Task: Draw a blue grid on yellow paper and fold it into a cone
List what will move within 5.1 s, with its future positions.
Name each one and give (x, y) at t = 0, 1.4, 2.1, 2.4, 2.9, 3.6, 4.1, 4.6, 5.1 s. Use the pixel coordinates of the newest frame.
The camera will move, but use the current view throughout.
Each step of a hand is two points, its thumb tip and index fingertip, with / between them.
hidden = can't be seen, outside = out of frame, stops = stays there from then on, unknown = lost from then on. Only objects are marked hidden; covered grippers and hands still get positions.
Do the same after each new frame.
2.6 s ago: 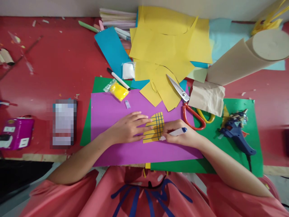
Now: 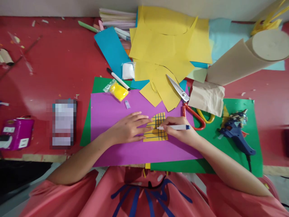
white marker with blue end: (174, 127) (173, 134) (172, 121) (172, 121) (172, 123) (173, 128) (173, 132) (172, 134) (177, 123)
right hand: (163, 127)/(163, 131) (162, 137)/(165, 142) (163, 119)/(160, 115) (162, 119)/(158, 115) (161, 121)/(158, 119) (161, 127)/(160, 129) (160, 133)/(162, 138) (161, 136)/(162, 140) (166, 123)/(163, 125)

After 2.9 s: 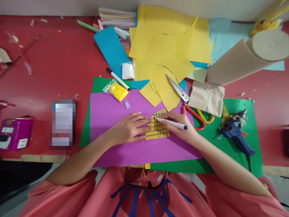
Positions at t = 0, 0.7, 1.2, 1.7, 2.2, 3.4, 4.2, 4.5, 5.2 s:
white marker with blue end: (172, 123) (173, 128) (173, 132) (172, 134) (177, 123) (173, 122) (173, 123) (173, 125) (174, 129)
right hand: (161, 121)/(157, 119) (161, 127)/(160, 130) (160, 134)/(162, 138) (161, 137)/(162, 140) (166, 123)/(163, 125) (163, 120)/(162, 117) (163, 122)/(161, 121) (163, 123)/(163, 125) (161, 130)/(167, 135)

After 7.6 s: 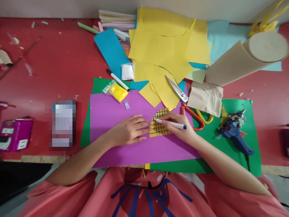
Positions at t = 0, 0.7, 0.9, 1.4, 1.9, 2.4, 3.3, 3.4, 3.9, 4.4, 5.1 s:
white marker with blue end: (171, 124) (171, 131) (172, 132) (172, 131) (176, 124) (169, 124) (170, 130) (170, 131) (171, 131) (184, 112) (189, 113)
left hand: (145, 136)/(150, 132) (145, 136)/(150, 131) (145, 135)/(149, 131) (145, 136)/(149, 132) (145, 137)/(150, 133) (144, 136)/(148, 132) (144, 136)/(149, 132) (144, 136)/(149, 132) (144, 136)/(149, 132) (144, 136)/(149, 133) (127, 109)/(130, 108)
right hand: (161, 121)/(159, 121) (159, 131)/(162, 135) (159, 133)/(164, 137) (161, 133)/(164, 137) (166, 120)/(163, 122) (160, 122)/(158, 121) (158, 131)/(162, 135) (158, 132)/(163, 136) (159, 132)/(163, 137) (174, 111)/(173, 104) (185, 109)/(179, 106)

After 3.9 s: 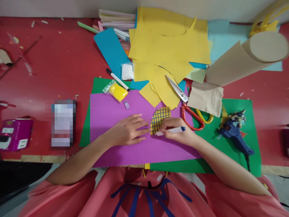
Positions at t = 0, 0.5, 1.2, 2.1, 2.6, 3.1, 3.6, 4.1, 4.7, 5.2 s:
yellow quarter-circle paper with blue grid: (161, 121) (161, 121) (161, 121) (161, 121) (161, 121) (161, 121) (161, 121) (161, 121) (163, 104) (160, 102)
white marker with blue end: (171, 131) (184, 112) (189, 113) (166, 126) (165, 128) (159, 132) (145, 117) (150, 126) (136, 96) (134, 97)
small clear marker cap: (126, 105) (126, 105) (129, 108) (145, 125) (144, 126) (139, 130) (126, 120) (135, 124) (123, 101) (121, 102)
left hand: (144, 136)/(149, 132) (144, 136)/(149, 132) (127, 109)/(130, 108) (146, 126)/(146, 124) (145, 128)/(143, 129) (148, 132)/(146, 128) (136, 117)/(139, 116) (141, 126)/(144, 125) (132, 112)/(135, 101) (148, 112)/(146, 107)
right hand: (159, 132)/(163, 137) (174, 111)/(173, 104) (185, 109)/(179, 106) (158, 128)/(160, 126) (156, 132)/(157, 127) (152, 138)/(152, 132) (157, 132)/(157, 116) (155, 131)/(151, 122) (178, 111)/(181, 113) (174, 111)/(177, 110)

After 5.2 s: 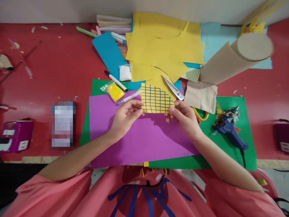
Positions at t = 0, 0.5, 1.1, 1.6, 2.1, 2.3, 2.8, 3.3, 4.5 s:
yellow quarter-circle paper with blue grid: (156, 100) (155, 100) (152, 102) (152, 107) (153, 112) (155, 115) (154, 119) (151, 113) (153, 112)
left hand: (145, 110)/(143, 106) (143, 112)/(144, 108) (141, 112)/(142, 98) (140, 110)/(144, 99) (150, 120)/(150, 103) (153, 124)/(153, 106) (152, 127)/(157, 109) (149, 113)/(153, 106) (146, 117)/(150, 108)
right hand: (170, 108)/(173, 107) (161, 108)/(161, 111) (159, 116)/(157, 120) (160, 116)/(154, 117) (160, 118)/(154, 112) (160, 116)/(153, 115) (157, 120)/(155, 120) (155, 121)/(159, 120) (159, 114)/(166, 115)

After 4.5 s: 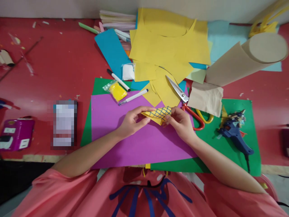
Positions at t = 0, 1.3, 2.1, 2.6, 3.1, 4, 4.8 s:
yellow quarter-circle paper with blue grid: (158, 115) (158, 112) (158, 110) (160, 110) (158, 102) (165, 119) (163, 123)
left hand: (150, 118)/(154, 110) (150, 118)/(151, 111) (151, 121)/(151, 112) (150, 120)/(149, 116) (148, 117)/(144, 117) (152, 123)/(150, 123) (148, 118)/(147, 118)
right hand: (163, 116)/(170, 117) (167, 113)/(165, 114) (166, 117)/(166, 116) (167, 116)/(170, 118) (169, 113)/(174, 116) (166, 117)/(163, 110) (166, 119)/(162, 118)

